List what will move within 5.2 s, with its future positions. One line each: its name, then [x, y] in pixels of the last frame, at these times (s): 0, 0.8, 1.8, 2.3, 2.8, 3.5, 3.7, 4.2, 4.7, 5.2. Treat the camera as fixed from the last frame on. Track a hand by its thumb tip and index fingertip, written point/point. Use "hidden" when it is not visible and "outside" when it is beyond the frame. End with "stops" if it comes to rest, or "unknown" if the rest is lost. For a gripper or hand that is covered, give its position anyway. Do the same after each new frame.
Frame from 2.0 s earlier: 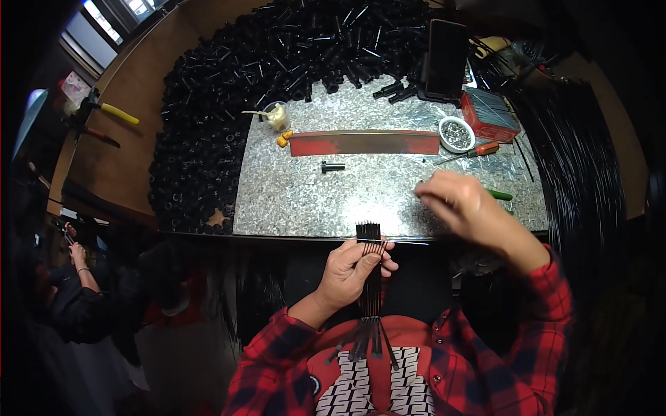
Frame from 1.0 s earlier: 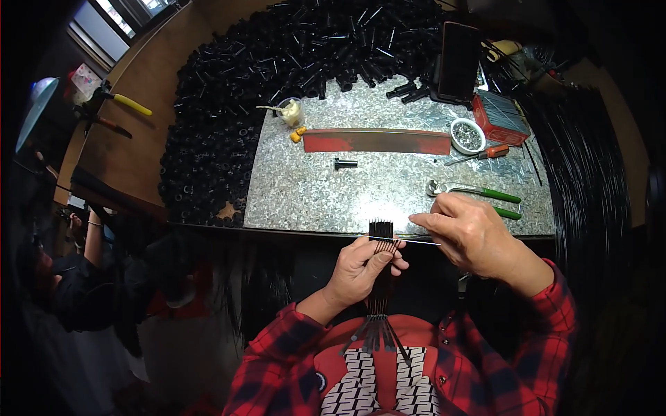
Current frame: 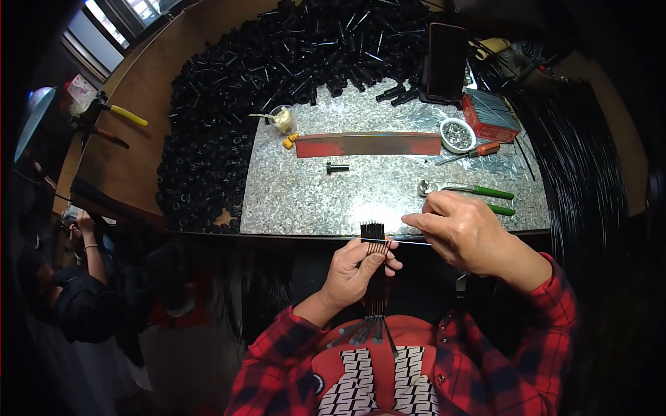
thin metal wire: [398, 242] [398, 243] [398, 243] [399, 245] [402, 248] [403, 244] [380, 241] [377, 240] hidden hidden
right hand: [430, 232]/[413, 219] [428, 237]/[411, 221] [432, 227]/[427, 216] [428, 230]/[423, 221] [419, 232]/[411, 220] [397, 226]/[393, 215] [391, 238]/[386, 216] [389, 246]/[389, 237] [375, 228]/[370, 212] [397, 254]/[394, 246]

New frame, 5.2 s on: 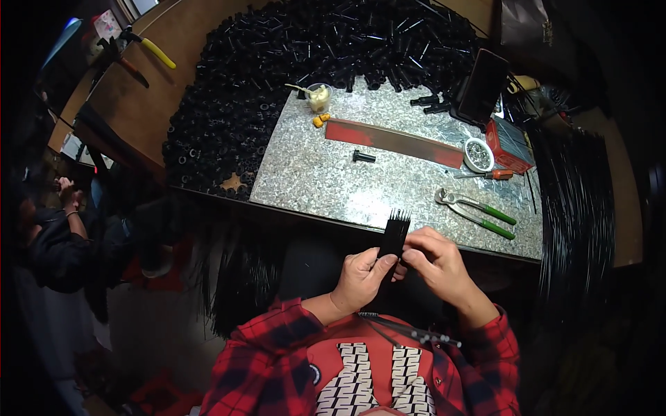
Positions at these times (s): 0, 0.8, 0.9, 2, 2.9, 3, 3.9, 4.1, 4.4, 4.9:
short black flanged plastic cap: [363, 157] [367, 159] [368, 159] [356, 195] [361, 204] stops
left hand: [393, 256]/[398, 261] [360, 159]/[363, 146] [361, 158]/[365, 145] [349, 193]/[355, 173] [352, 202]/[359, 183] [351, 202]/[359, 182] [354, 199]/[362, 180] [354, 200]/[361, 180] [357, 201]/[363, 183] [359, 205]/[364, 187]
right hand: [407, 253]/[405, 244] [386, 235]/[378, 247] [386, 236]/[378, 248] [380, 237]/[372, 249] [375, 239]/[368, 249] stops

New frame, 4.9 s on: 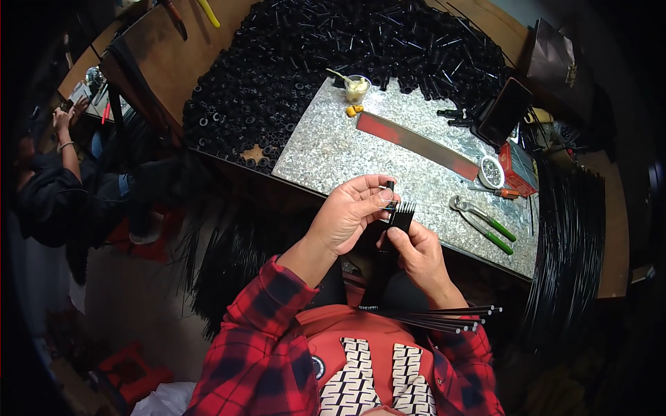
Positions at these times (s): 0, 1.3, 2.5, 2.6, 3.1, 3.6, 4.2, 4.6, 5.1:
thin metal wire: hidden [384, 208] [395, 216] [393, 215] [397, 219] [400, 219] [399, 213] hidden hidden
left hand: [387, 194]/[392, 180] [385, 218]/[390, 201] [377, 211]/[394, 211] [374, 210]/[392, 210] [372, 212]/[394, 211] [370, 208]/[395, 211] [368, 208]/[393, 207] [381, 205]/[404, 206] [381, 202]/[404, 201]
right hand: [392, 228]/[384, 237] [387, 238]/[381, 233] [385, 241]/[395, 255] [386, 239]/[393, 254] [388, 240]/[391, 256] [383, 240]/[391, 255] [386, 236]/[386, 249] [393, 232]/[394, 244] [454, 181]/[456, 180]

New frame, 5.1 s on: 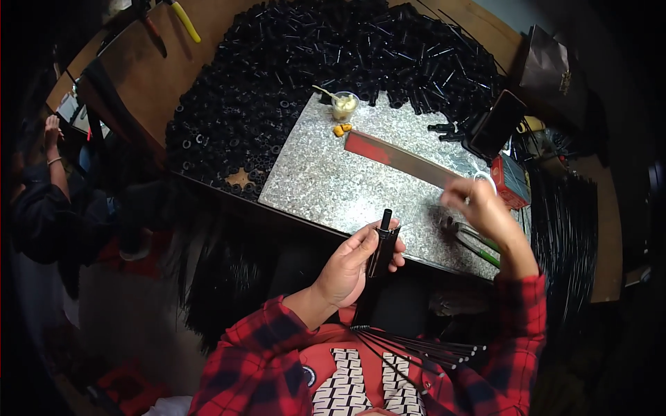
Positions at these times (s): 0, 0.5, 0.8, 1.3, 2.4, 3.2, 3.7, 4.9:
bundle of black umbrella ribs: [370, 289] [372, 287] [370, 291] [378, 303] [374, 305] [373, 301] [371, 302] [363, 307]
short black flanged plastic cap: [386, 222] [391, 221] [390, 224] [405, 236] hidden hidden hidden hidden
long black plastic runner sleeve: [452, 137] [436, 152] [422, 165] [415, 212] [408, 220] [393, 214] [377, 219] [366, 223]
left hand: [373, 229]/[397, 226] [378, 231]/[402, 225] [379, 234]/[402, 227] [391, 243]/[413, 239] [389, 241]/[413, 243] [376, 240]/[400, 245] [365, 249]/[389, 234] [361, 252]/[379, 236]
right hand: [448, 202]/[450, 200] [451, 135]/[448, 130] [434, 153]/[428, 141] [430, 203]/[416, 177] [408, 216]/[408, 188] [391, 250]/[399, 241] [376, 262]/[377, 273] [373, 268]/[373, 284]

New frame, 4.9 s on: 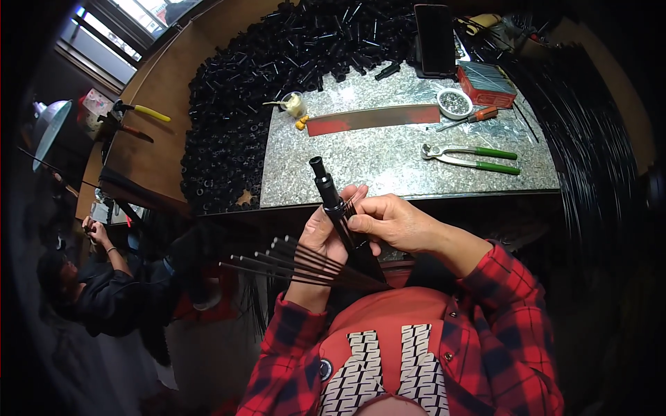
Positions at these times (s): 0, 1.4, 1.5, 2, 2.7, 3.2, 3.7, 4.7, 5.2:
bundle of black umbrella ribs: [356, 260] [277, 234] [277, 234] [294, 240] [267, 227] [258, 234] [259, 244] [274, 239] [286, 244]
thin metal wire: [350, 204] [298, 218] [299, 218] [301, 217] [284, 214] [284, 221] [287, 234] [299, 222] [313, 229]
long black plastic runner sleeve: [326, 186] [266, 198] [263, 199] [263, 214] [258, 214] [250, 224] [251, 235] [265, 236] [278, 240]
green-handled pincers: [469, 157] [469, 157] [469, 157] [469, 157] [469, 157] [469, 157] [469, 157] [463, 156] [415, 180]
left hand: [329, 211]/[343, 191] [291, 216]/[275, 209] [291, 218]/[275, 212] [281, 238]/[276, 214] [286, 220]/[254, 206] [279, 225]/[264, 217] [284, 232]/[266, 226] [301, 229]/[292, 229] [317, 234]/[304, 236]
right hand: [348, 221]/[362, 237] [300, 231]/[318, 229] [301, 235]/[319, 231] [299, 241]/[315, 235] [288, 225]/[301, 227] [289, 236]/[300, 235] [290, 243]/[301, 240] [477, 171]/[482, 158] [438, 202]/[452, 192]

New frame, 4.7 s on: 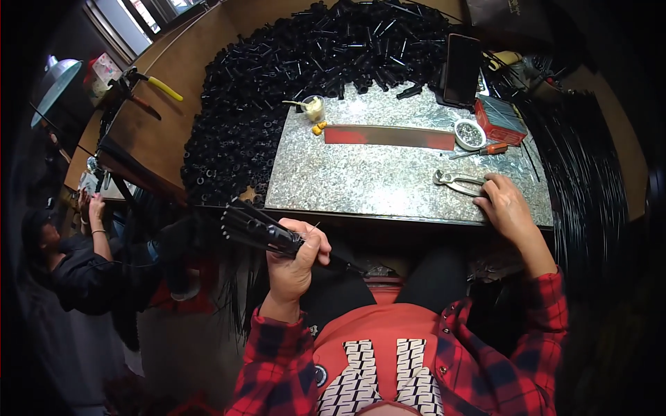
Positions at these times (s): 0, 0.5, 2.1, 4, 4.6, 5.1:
bundle of black umbrella ribs: [286, 241] [297, 249] [301, 260] [301, 247] [325, 251] [285, 236]
thin metal wire: [314, 228] [328, 237] [331, 260] [333, 248] hidden hidden
long black plastic runner sleeve: [277, 237] [290, 243] [304, 255] [306, 243] [336, 254] [290, 238]
green-handled pincers: [472, 186] [433, 204] [381, 276] [397, 257] [403, 262] [396, 250]
left hand: [315, 235]/[306, 234] [331, 243]/[317, 243] [343, 295]/[339, 245] [345, 286]/[337, 226] [367, 292]/[341, 243] [302, 267]/[317, 239]
right hand: [481, 201]/[488, 190] [447, 226]/[462, 219] [404, 301]/[408, 286] [420, 276]/[422, 237] [433, 278]/[429, 229] [421, 278]/[418, 255]

